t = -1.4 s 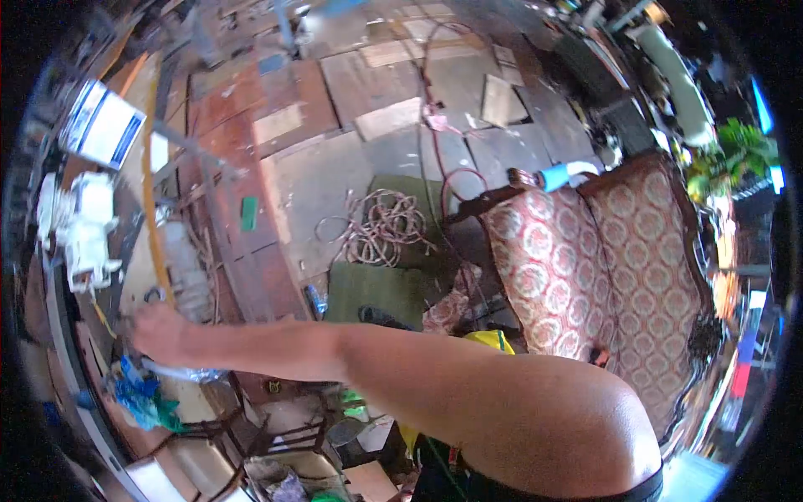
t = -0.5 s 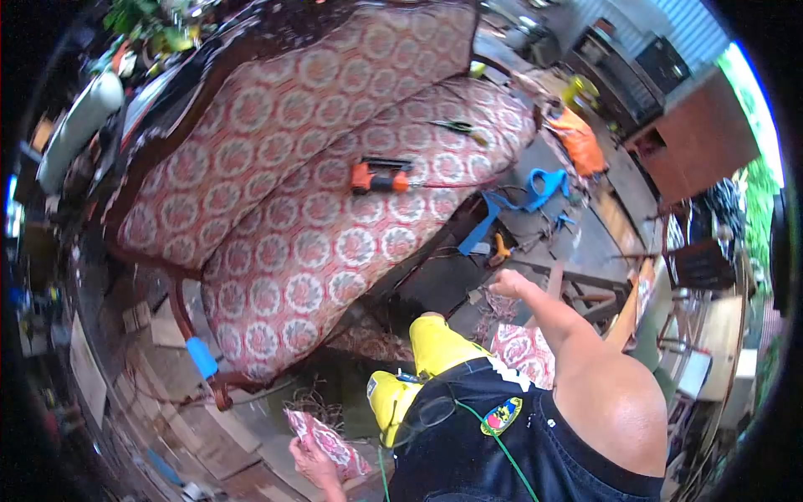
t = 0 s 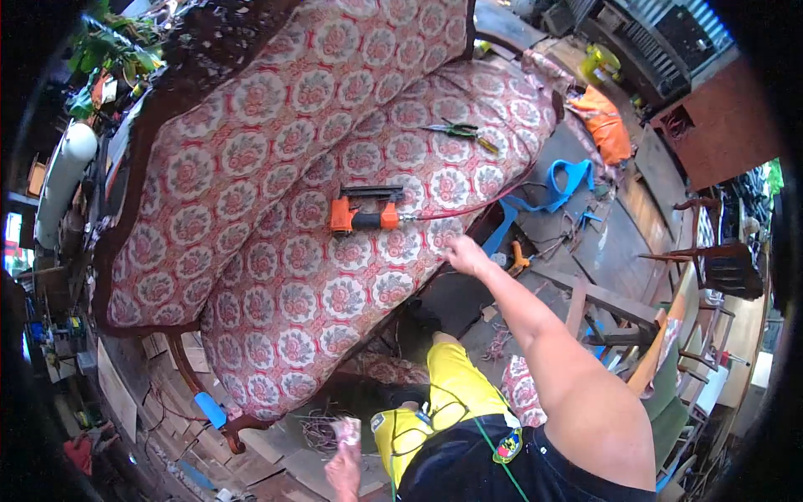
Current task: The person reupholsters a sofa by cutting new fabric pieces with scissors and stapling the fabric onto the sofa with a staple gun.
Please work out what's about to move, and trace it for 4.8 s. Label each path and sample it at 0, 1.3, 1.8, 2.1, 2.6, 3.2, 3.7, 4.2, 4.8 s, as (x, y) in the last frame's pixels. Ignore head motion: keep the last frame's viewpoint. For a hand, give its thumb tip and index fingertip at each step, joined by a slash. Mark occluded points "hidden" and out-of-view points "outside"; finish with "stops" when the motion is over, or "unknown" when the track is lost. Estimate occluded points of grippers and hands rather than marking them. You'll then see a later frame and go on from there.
red floral fabric piece: (348, 434) (340, 499) outside outside outside outside hidden outside (225, 370)
orange and black pneumatic staple gun: (365, 212) (321, 323) (230, 348) stops
left hand: (345, 446)/(348, 451) outside outside outside outside outside unknown
right hand: (443, 254)/(445, 246) (323, 343)/(320, 332) (237, 364)/(231, 353) (241, 428)/(264, 431) outside outside unknown

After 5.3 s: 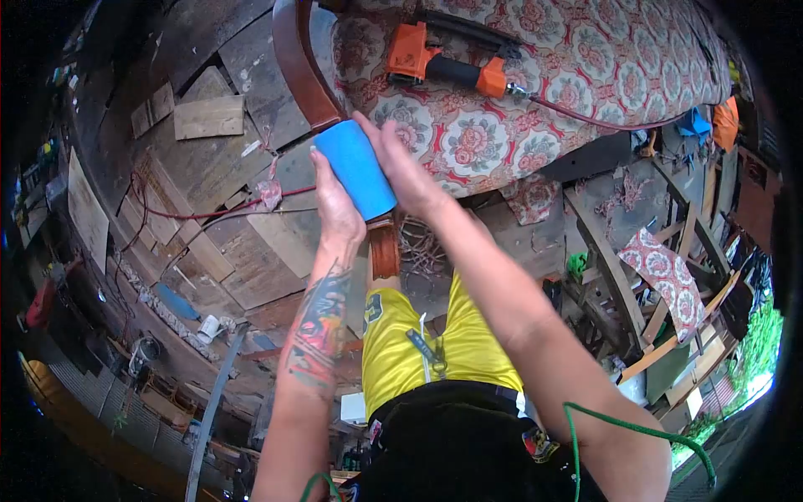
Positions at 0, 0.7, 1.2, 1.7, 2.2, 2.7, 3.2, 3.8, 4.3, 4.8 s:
red floral fabric piece: (536, 12) outside outside (769, 318) hidden (440, 428) (553, 481) outside (488, 439) (517, 371)
left hand: (308, 153)/(346, 133) (360, 127)/(299, 125) (370, 136)/(306, 121) (449, 158)/(417, 127) outside/(610, 457) outside/(369, 400) (281, 497)/(364, 420) outside/(353, 499) (331, 383)/(359, 334) (362, 354)/(384, 296)
right hand: (394, 118)/(351, 122) (450, 60)/(449, 71) outside (759, 258)/(753, 193) outside (715, 458)/(632, 355) (677, 417)/(674, 396) (677, 428)/(678, 408) (623, 311)/(603, 282) (605, 277)/(588, 253)

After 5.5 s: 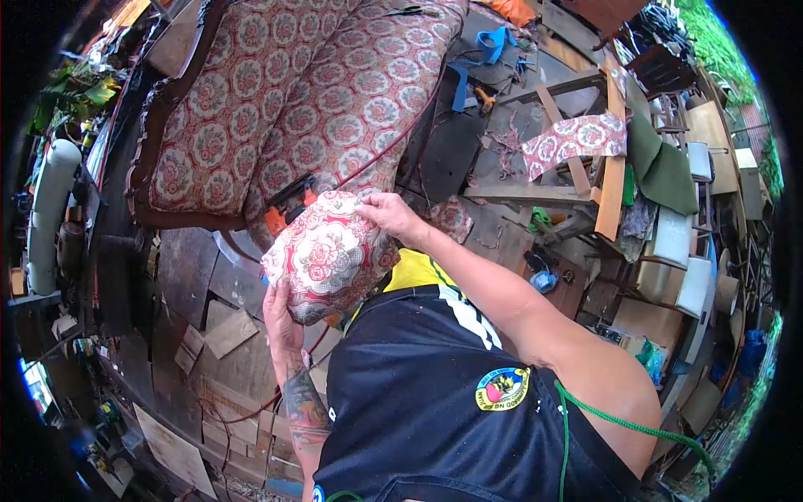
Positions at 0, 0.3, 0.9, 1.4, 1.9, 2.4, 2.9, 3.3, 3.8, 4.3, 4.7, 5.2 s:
red floral fabric piece: (329, 255) (324, 257) (310, 259) (313, 261) (316, 259) (328, 244) (383, 180) (436, 188) (499, 143) (478, 43) (483, 14) outside
left hand: (283, 279)/(287, 266) (281, 284)/(286, 270) (277, 291)/(280, 276) (278, 292)/(283, 279) (281, 288)/(284, 274) (290, 258)/(291, 244) (343, 192)/(341, 183) (397, 183)/(398, 178) (460, 129)/(463, 126) (449, 38)/(448, 41) (463, 2)/(463, 4) outside
right hand: (357, 209)/(354, 212) (348, 208)/(346, 210) (336, 207)/(331, 211) (337, 210)/(333, 213) (341, 208)/(337, 210) (369, 206)/(365, 205) (422, 153)/(416, 156) (478, 180)/(473, 181) (532, 151)/(529, 148) (500, 42)/(498, 45) (504, 22)/(501, 24) outside

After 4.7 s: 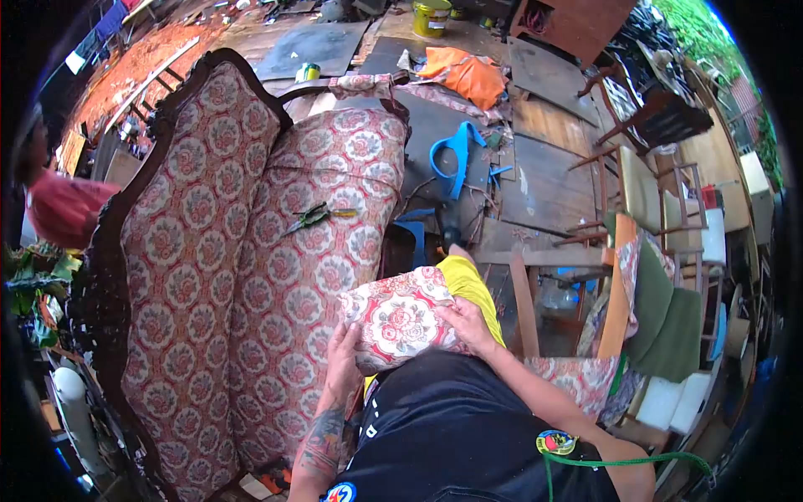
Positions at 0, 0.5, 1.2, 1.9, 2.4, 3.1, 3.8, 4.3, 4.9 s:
red floral fabric piece: (399, 319) (429, 160) (421, 115) (401, 106) (396, 124) (403, 324) (403, 463) outside outside
left hand: (356, 324)/(361, 313) (402, 174)/(402, 175) (402, 128)/(401, 130) (399, 121)/(385, 128) (396, 148)/(380, 155) (414, 355)/(407, 357) (423, 473)/(419, 472) outside outside
right hand: (439, 309)/(436, 306) (450, 141)/(452, 148) (435, 101)/(435, 105) (405, 81)/(400, 88) (402, 96)/(395, 101) (398, 292)/(396, 292) (378, 458)/(378, 451) outside outside

